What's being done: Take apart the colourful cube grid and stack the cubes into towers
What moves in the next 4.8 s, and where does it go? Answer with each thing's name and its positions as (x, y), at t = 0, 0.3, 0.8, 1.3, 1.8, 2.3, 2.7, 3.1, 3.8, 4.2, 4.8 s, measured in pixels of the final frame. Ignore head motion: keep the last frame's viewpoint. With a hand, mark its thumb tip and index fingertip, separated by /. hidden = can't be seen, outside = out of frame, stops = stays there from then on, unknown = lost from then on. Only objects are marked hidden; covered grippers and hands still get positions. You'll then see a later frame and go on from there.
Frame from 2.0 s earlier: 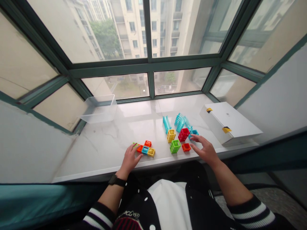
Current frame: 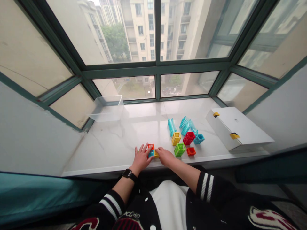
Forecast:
yellow cube: (156, 154) (158, 155) (166, 145) (188, 138) (201, 136) (192, 135) (183, 133) (178, 133) stops
right hand: (160, 157)/(155, 151) (160, 158)/(158, 153) (171, 148)/(170, 142) (194, 140)/(191, 133) (205, 138)/(203, 134) (196, 135)/(193, 133) (180, 135)/(182, 130) (176, 135)/(178, 130) (175, 137)/(178, 127) stops

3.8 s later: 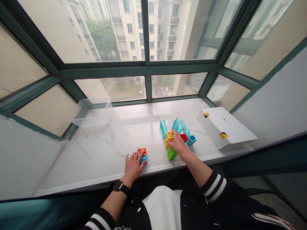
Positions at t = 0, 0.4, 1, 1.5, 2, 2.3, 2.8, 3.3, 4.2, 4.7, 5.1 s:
blue cube: (144, 159) (144, 159) (144, 159) (144, 159) (144, 159) (144, 159) (144, 161) (152, 159) (153, 158) (147, 163) (155, 154)
red-orange cube: (143, 151) (143, 151) (143, 151) (143, 151) (143, 151) (143, 151) (143, 151) (146, 155) (151, 153) (145, 157) (145, 156)
right hand: (168, 141)/(170, 130) (168, 141)/(171, 130) (168, 141)/(171, 130) (168, 140)/(173, 127) (171, 142)/(174, 129) (157, 158)/(152, 152) (150, 168)/(146, 163) (156, 165)/(153, 162) (157, 165)/(155, 161) (152, 168)/(149, 165) (157, 158)/(160, 154)

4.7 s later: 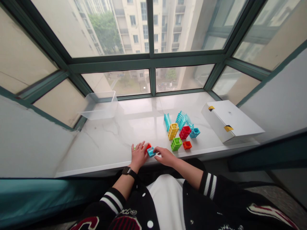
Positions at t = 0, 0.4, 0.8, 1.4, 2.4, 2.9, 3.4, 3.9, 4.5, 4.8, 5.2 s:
blue cube: (151, 152) (159, 143) (164, 145) (162, 143) (193, 132) (205, 127) (199, 128) stops
left hand: (147, 151)/(149, 144) (148, 151)/(148, 142) (156, 152)/(153, 137) (161, 150)/(157, 142) (170, 149)/(173, 139) (170, 147)/(171, 139) (160, 148)/(160, 144) (146, 147)/(145, 144) (141, 150)/(140, 147) (141, 151)/(140, 148) (138, 152)/(138, 148)
right hand: (155, 157)/(153, 154) (161, 147)/(164, 144) (167, 144)/(166, 142) (162, 151)/(163, 138) (189, 139)/(192, 128) (200, 130)/(204, 123) (195, 132)/(197, 125) stops

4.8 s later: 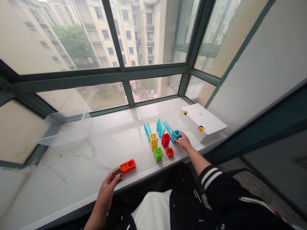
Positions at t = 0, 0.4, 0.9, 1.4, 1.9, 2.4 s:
left hand: (120, 174)/(120, 169) (117, 175)/(118, 170) (117, 174)/(112, 168) (124, 173)/(123, 162) (120, 175)/(126, 168) (124, 172)/(127, 164)
right hand: (175, 139)/(177, 131) (175, 139)/(177, 131) (187, 149)/(188, 140) (153, 163)/(146, 158) (136, 166)/(131, 161) (136, 172)/(135, 162)

